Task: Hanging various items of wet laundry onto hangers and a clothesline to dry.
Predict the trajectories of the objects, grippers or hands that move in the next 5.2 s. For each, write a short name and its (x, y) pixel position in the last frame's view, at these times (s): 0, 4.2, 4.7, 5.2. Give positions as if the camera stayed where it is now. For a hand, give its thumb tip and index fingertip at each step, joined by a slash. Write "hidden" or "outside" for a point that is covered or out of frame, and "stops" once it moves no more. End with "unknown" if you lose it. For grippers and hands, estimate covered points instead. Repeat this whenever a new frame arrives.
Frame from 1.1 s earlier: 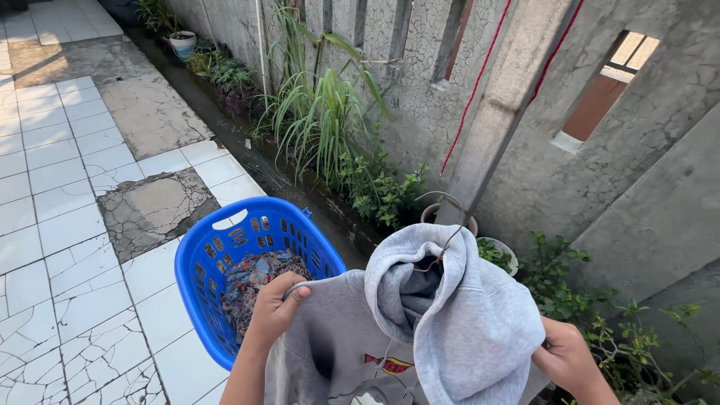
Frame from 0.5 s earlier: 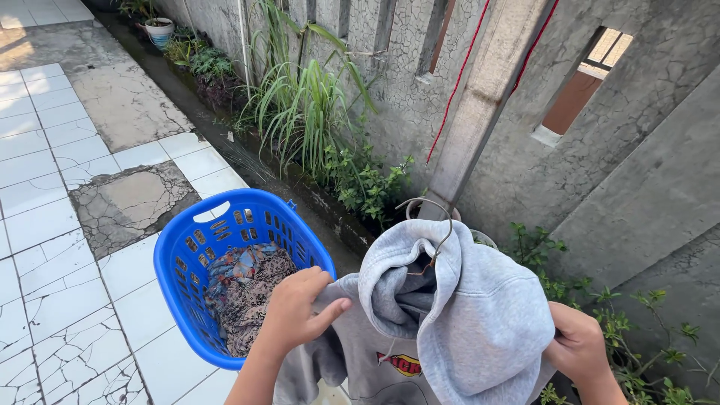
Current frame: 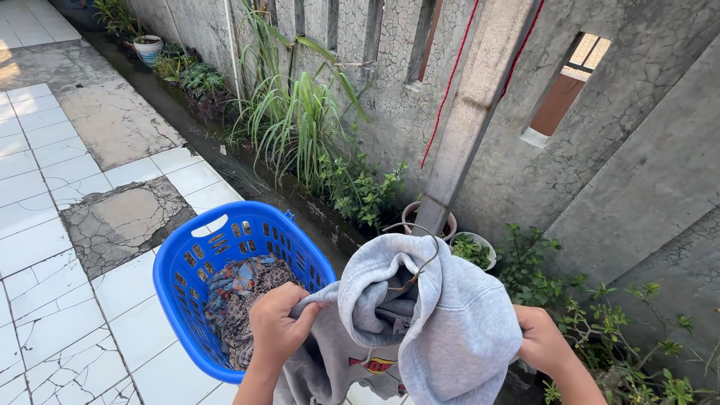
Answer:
grey Mickey Mouse hoodie: (399, 332) hidden (411, 172) (411, 172)
left hand: (323, 301)/(310, 302) (402, 77)/(400, 68) (354, 142)/(353, 134) (253, 253)/(248, 249)

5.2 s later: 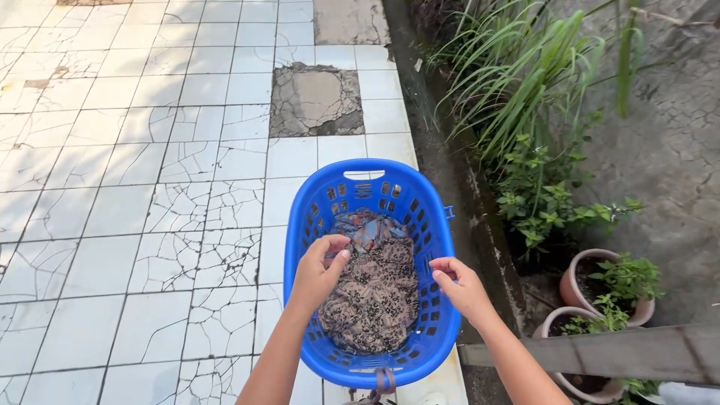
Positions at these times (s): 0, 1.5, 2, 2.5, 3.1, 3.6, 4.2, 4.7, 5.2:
beige patterned pants: (371, 299) (383, 272) (363, 368) outside (376, 322) (191, 382) outside outside outside
left hand: (348, 251)/(348, 240) (352, 250)/(352, 233) (357, 301)/(359, 294) (363, 341)/(342, 271) (221, 223)/(226, 227) (124, 214)/(134, 213) (61, 270)/(82, 258) (241, 370)/(285, 314) (298, 388)/(330, 353)
right hand: (439, 269)/(434, 261) (465, 252)/(462, 236) (407, 353)/(404, 339) (551, 351)/(519, 344) outside (436, 243)/(449, 211) (421, 262)/(414, 243) (378, 202)/(355, 187) (344, 380)/(335, 350)

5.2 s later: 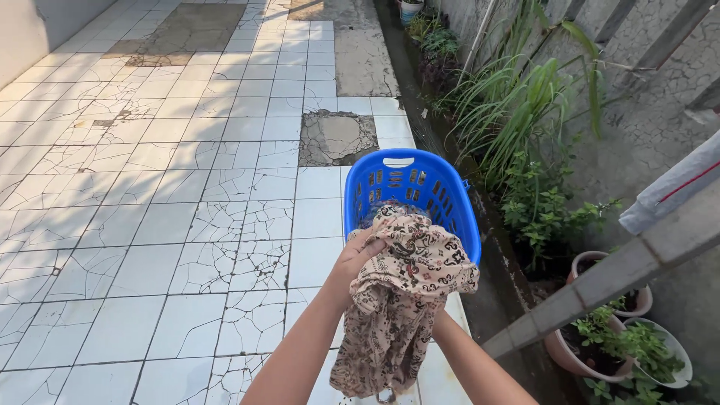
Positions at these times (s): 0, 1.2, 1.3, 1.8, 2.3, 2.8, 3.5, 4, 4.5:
beige patterned pants: (399, 287) (530, 346) (537, 342) (535, 320) (501, 303) (526, 326) (512, 297) (527, 318) (527, 309)
left hand: (381, 238)/(397, 225) (506, 327)/(506, 299) (485, 338)/(482, 305) (421, 282)/(428, 265) (391, 215)/(394, 199) (442, 232)/(446, 212) (405, 196)/(408, 192) (462, 213)/(459, 211) (410, 190)/(421, 188)
right hand: (393, 302)/(383, 283) (639, 283)/(628, 277) (651, 273)/(636, 266) (684, 258)/(701, 249) (710, 276)/(696, 259) (697, 281)/(692, 272) outside (714, 269)/(712, 259) outside

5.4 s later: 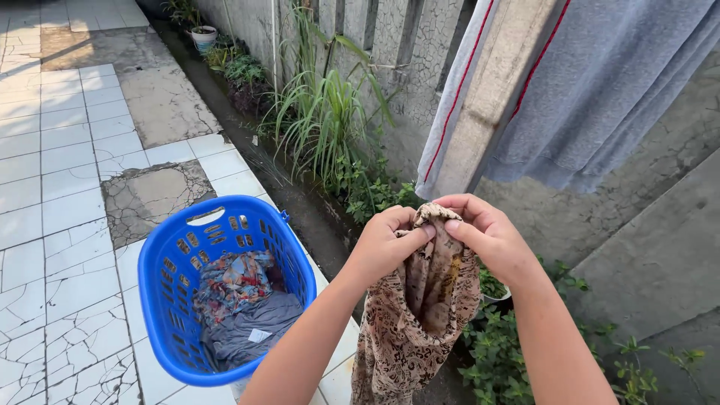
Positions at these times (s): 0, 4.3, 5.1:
beige patterned pants: (416, 315) (353, 316) outside
left hand: (428, 231)/(424, 231) (393, 201)/(406, 203) (404, 387)/(384, 295)

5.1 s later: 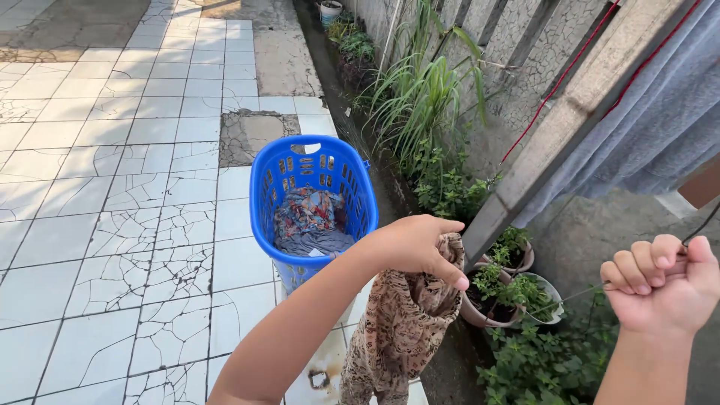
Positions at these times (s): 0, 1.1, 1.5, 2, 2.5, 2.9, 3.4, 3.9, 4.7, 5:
beige patterned pants: (403, 321) (334, 263) (381, 282) (383, 296) (398, 284) (403, 270) (437, 279) (462, 295) (446, 311) (442, 304)
wire hanger: (692, 239) (447, 218) (440, 207) (438, 201) (459, 192) (473, 172) (542, 191) (527, 194) (523, 211) (510, 197)
left hand: (462, 281)/(461, 216) (269, 120)/(283, 90) (310, 168)/(311, 161) (341, 186)/(340, 182) (353, 182)/(337, 187) (356, 168)/(341, 168) (346, 173)/(356, 163) (402, 190)/(392, 183) (405, 171)/(391, 170) (394, 163)/(383, 162)
right hand: (700, 241)/(664, 278) (459, 212)/(452, 236) (437, 201)/(451, 232) (429, 196)/(437, 214) (505, 211)/(495, 201) (566, 236)/(563, 226) (638, 280)/(629, 269) (644, 289)/(642, 276) (627, 360)/(613, 348) (636, 354)/(629, 337)

